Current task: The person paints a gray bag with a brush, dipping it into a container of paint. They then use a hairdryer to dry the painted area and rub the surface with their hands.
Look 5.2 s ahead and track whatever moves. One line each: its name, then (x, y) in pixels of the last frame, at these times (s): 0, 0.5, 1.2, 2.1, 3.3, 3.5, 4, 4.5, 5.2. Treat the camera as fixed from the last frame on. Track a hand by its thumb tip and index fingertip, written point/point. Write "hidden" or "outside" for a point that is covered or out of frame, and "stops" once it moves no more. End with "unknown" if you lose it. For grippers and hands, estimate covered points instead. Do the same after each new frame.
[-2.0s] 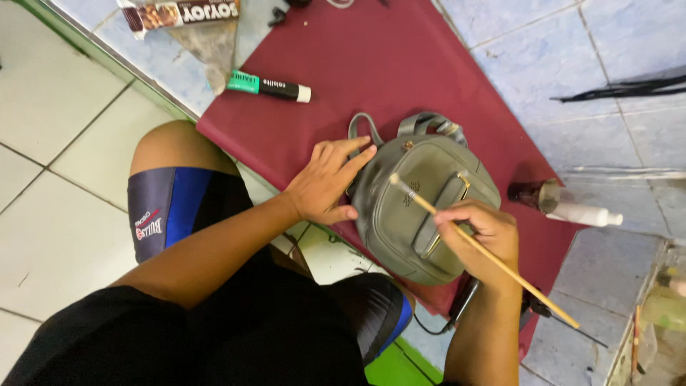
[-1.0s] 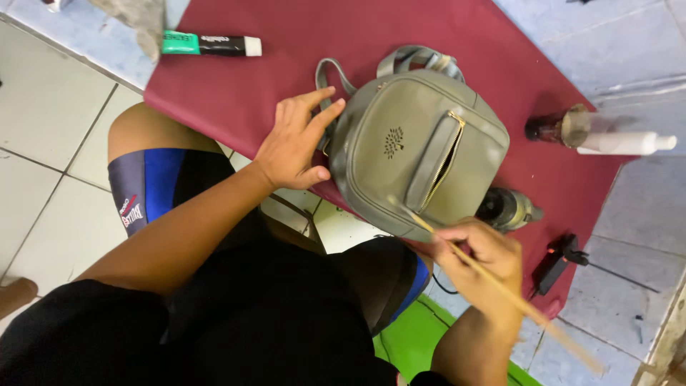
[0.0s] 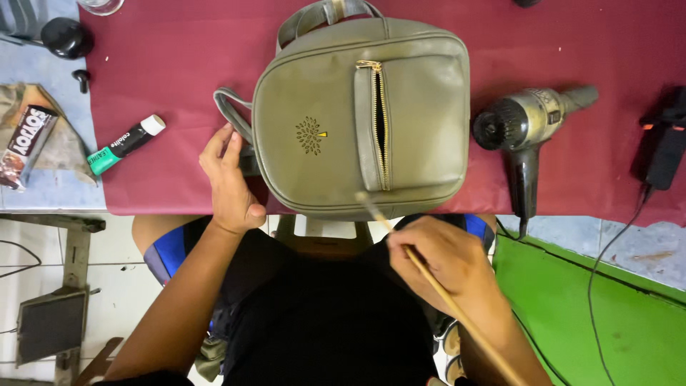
long wooden paintbrush: (445, 297) (414, 291) outside (626, 13) (409, 187) (375, 161) (351, 164) (341, 164) (388, 164)
left hand: (256, 213)/(235, 131) (254, 219)/(233, 137) (266, 204)/(237, 130) (261, 201)/(232, 136) (271, 219)/(254, 147) (267, 220)/(251, 150) (260, 223)/(241, 151) (252, 228)/(232, 151) (261, 221)/(239, 148)
right hand: (395, 240)/(393, 244) (360, 250)/(357, 250) outside outside (367, 137)/(368, 133) (344, 115)/(347, 116) (328, 122)/(337, 124) (322, 111)/(325, 116) (334, 148)/(331, 143)

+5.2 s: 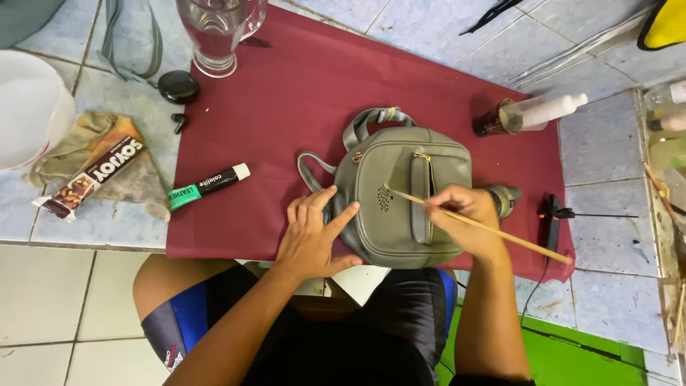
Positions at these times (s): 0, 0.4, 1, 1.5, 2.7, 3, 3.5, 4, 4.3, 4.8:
long wooden paintbrush: (478, 224) (472, 221) (435, 256) (449, 246) (490, 309) (494, 311) (477, 266) (474, 268) (491, 281) (524, 303)
right hand: (429, 211)/(429, 207) (438, 194)/(440, 195) (410, 233)/(422, 236) (417, 217)/(423, 216) (432, 269)/(436, 268) (439, 272)/(440, 276) (442, 233)/(444, 230) (436, 240)/(438, 238) (438, 265)/(440, 266) (462, 277)/(468, 280)

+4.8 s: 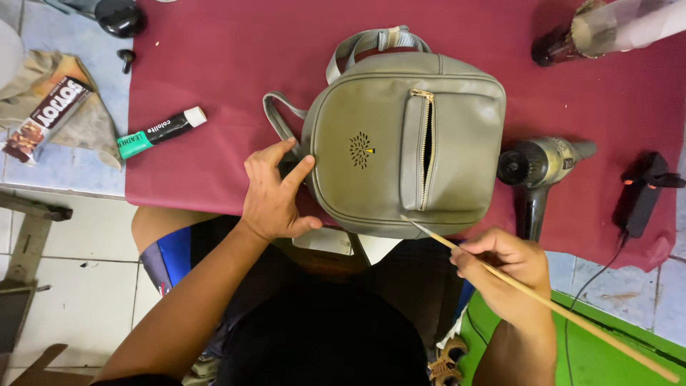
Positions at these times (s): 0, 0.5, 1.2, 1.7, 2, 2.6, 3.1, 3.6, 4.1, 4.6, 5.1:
long wooden paintbrush: (536, 298) (504, 294) (476, 303) (498, 304) (456, 302) (476, 292) (558, 272) outside (671, 59) (621, 81) (680, 74)
left hand: (319, 226)/(311, 157) (321, 222)/(313, 158) (323, 223)/(313, 158) (324, 225)/(313, 159) (323, 224)/(312, 158) (322, 225)/(314, 159) (329, 221)/(314, 156) (322, 218)/(289, 140) stops
right hand: (456, 252)/(463, 258) (437, 246)/(451, 262) (431, 247)/(440, 271) (445, 247)/(453, 271) (403, 249)/(418, 273) (421, 244)/(429, 259) (492, 211)/(503, 231) (677, 46)/(683, 45) (662, 43)/(657, 47) (632, 50)/(628, 65) (669, 33)/(662, 53)

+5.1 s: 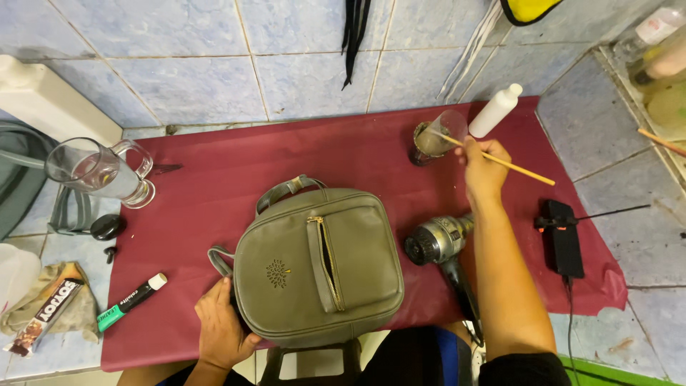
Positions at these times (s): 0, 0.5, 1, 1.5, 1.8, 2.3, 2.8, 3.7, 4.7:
long wooden paintbrush: (491, 158) (513, 182) (364, 285) (313, 296) (297, 286) (333, 256) (378, 235) (388, 196) (394, 198)
right hand: (468, 137)/(471, 149) (505, 155)/(506, 158) (326, 267)/(333, 265) (286, 268)/(288, 268) (271, 261)/(268, 262) (304, 243)/(302, 243) (339, 219)/(340, 218) (355, 208)/(356, 203) (360, 211)/(366, 204)

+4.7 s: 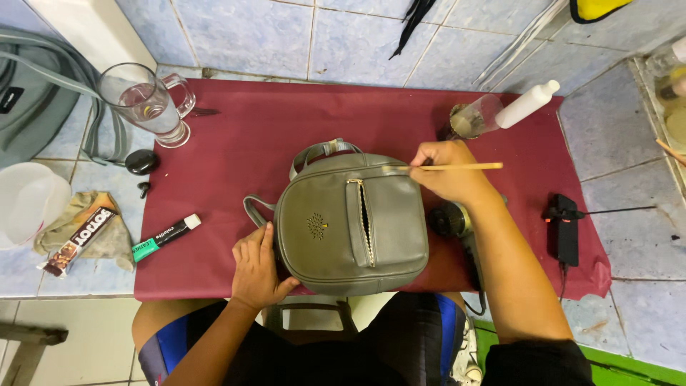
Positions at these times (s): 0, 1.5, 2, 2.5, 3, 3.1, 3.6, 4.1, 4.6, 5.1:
long wooden paintbrush: (445, 167) (444, 173) (418, 149) (415, 151) (418, 163) (418, 164) (419, 162) (455, 152) (412, 205) (394, 233)
right hand: (409, 175)/(415, 170) (407, 178)/(412, 174) (379, 172)/(386, 165) (381, 170)/(386, 163) (381, 177)/(386, 170) (389, 176)/(395, 171) (389, 174)/(396, 170) (422, 170)/(425, 165) (370, 202)/(379, 202) (355, 226)/(366, 228)

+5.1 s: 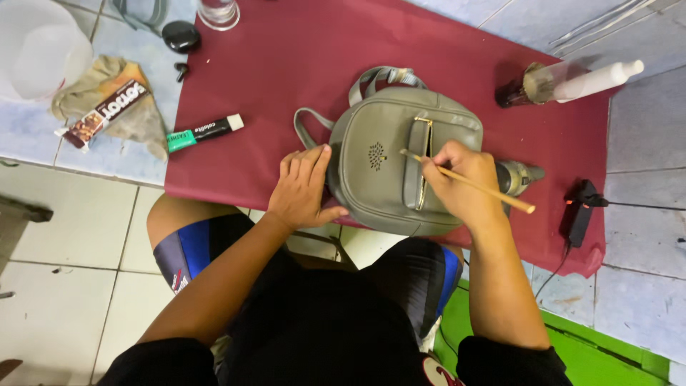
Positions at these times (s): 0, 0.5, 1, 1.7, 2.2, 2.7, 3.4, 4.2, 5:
long wooden paintbrush: (466, 181) (483, 193) (464, 272) (611, 92) (591, 101) stops
gray and black hairdryer: (512, 179) (512, 179) (512, 179) (512, 179) (512, 179) (507, 185) (495, 236) (453, 152) (478, 97)
left hand: (350, 213)/(328, 148) (349, 215)/(328, 149) (348, 212)/(326, 145) (340, 208)/(318, 145) (347, 206)/(325, 146) (349, 203)/(325, 140) (307, 212)/(281, 156) (239, 288)/(224, 259) (240, 287)/(226, 258)
right hand: (425, 166)/(436, 170) (434, 173)/(440, 180) (427, 243)/(438, 245) (591, 80)/(591, 90) (569, 168)/(644, 156) (492, 217)/(508, 220) (504, 305)/(470, 277) (461, 211)/(431, 205) (479, 147)/(449, 151)

